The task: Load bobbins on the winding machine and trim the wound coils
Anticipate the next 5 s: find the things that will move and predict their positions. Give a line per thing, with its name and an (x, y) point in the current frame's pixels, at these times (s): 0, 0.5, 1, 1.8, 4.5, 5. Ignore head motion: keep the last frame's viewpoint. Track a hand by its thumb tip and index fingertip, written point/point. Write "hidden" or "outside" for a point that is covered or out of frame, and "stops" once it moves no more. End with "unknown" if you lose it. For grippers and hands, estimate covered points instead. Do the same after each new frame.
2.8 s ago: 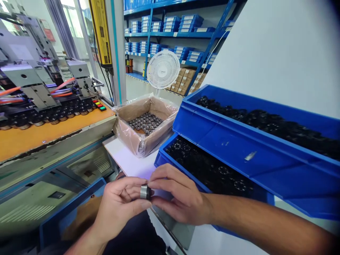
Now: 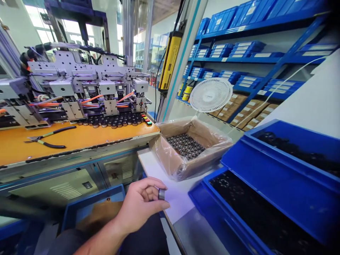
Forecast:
silver metal stator core: (161, 194) (177, 207) (197, 219) (208, 229) hidden hidden
black plastic bobbin cap: hidden (218, 215) (212, 225) hidden hidden hidden
left hand: (172, 207)/(165, 190) (186, 224)/(185, 200) (207, 238)/(204, 212) (208, 241)/(214, 222) unknown

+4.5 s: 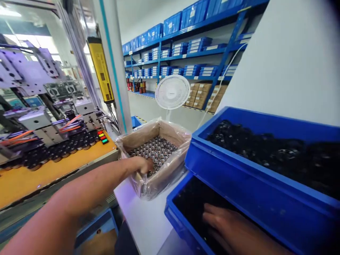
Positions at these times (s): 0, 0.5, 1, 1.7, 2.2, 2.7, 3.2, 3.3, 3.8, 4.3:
silver metal stator core: hidden hidden (138, 167) outside outside outside outside outside outside outside

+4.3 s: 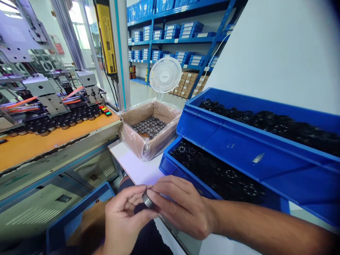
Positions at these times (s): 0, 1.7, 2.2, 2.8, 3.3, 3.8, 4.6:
silver metal stator core: (148, 200) (128, 194) (147, 199) (146, 204) (152, 203) (153, 206) (155, 200)
black plastic bobbin cap: hidden hidden (152, 198) (152, 205) (157, 204) (153, 201) (155, 196)
left hand: (158, 211)/(148, 188) (138, 204)/(133, 184) (157, 211)/(152, 189) (156, 218)/(152, 193) (163, 212)/(154, 192) (155, 211)/(155, 200) (150, 202)/(156, 195)

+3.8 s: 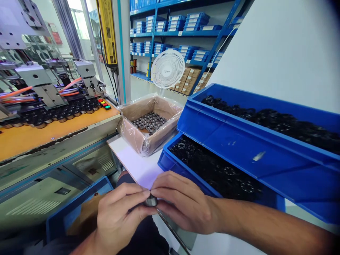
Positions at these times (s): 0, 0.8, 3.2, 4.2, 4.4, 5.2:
silver metal stator core: hidden hidden hidden (138, 189) (147, 193) (145, 192)
left hand: (153, 206)/(153, 195) (148, 196)/(154, 190) (155, 125)/(152, 123) (146, 201)/(143, 181) (155, 207)/(151, 184) (155, 207)/(150, 183)
right hand: (160, 203)/(153, 196) (160, 195)/(153, 190) unknown

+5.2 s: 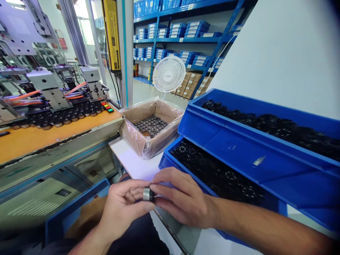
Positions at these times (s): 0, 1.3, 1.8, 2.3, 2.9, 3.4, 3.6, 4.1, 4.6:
silver metal stator core: (147, 193) (125, 193) (125, 195) (125, 196) (139, 199) (136, 209) (133, 227) outside outside
black plastic bobbin cap: (152, 195) (120, 190) hidden hidden hidden hidden hidden hidden hidden
black plastic bobbin cap: hidden hidden hidden (183, 161) (143, 201) (141, 213) (139, 231) outside outside
left hand: (156, 208)/(152, 184) (135, 205)/(122, 197) unknown

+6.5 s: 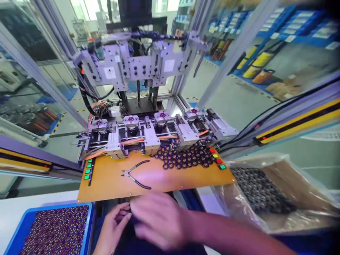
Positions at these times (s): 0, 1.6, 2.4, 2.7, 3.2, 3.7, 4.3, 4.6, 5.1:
black-handled cutting pliers: (134, 174) (110, 159) (104, 117) (105, 118) (92, 110) (138, 111) (141, 113) (136, 107) (141, 111)
left hand: (132, 212)/(131, 205) (116, 185)/(118, 176) (117, 187)/(116, 185) (116, 186)/(114, 183) (115, 185)/(113, 182) (114, 181)/(115, 178) stops

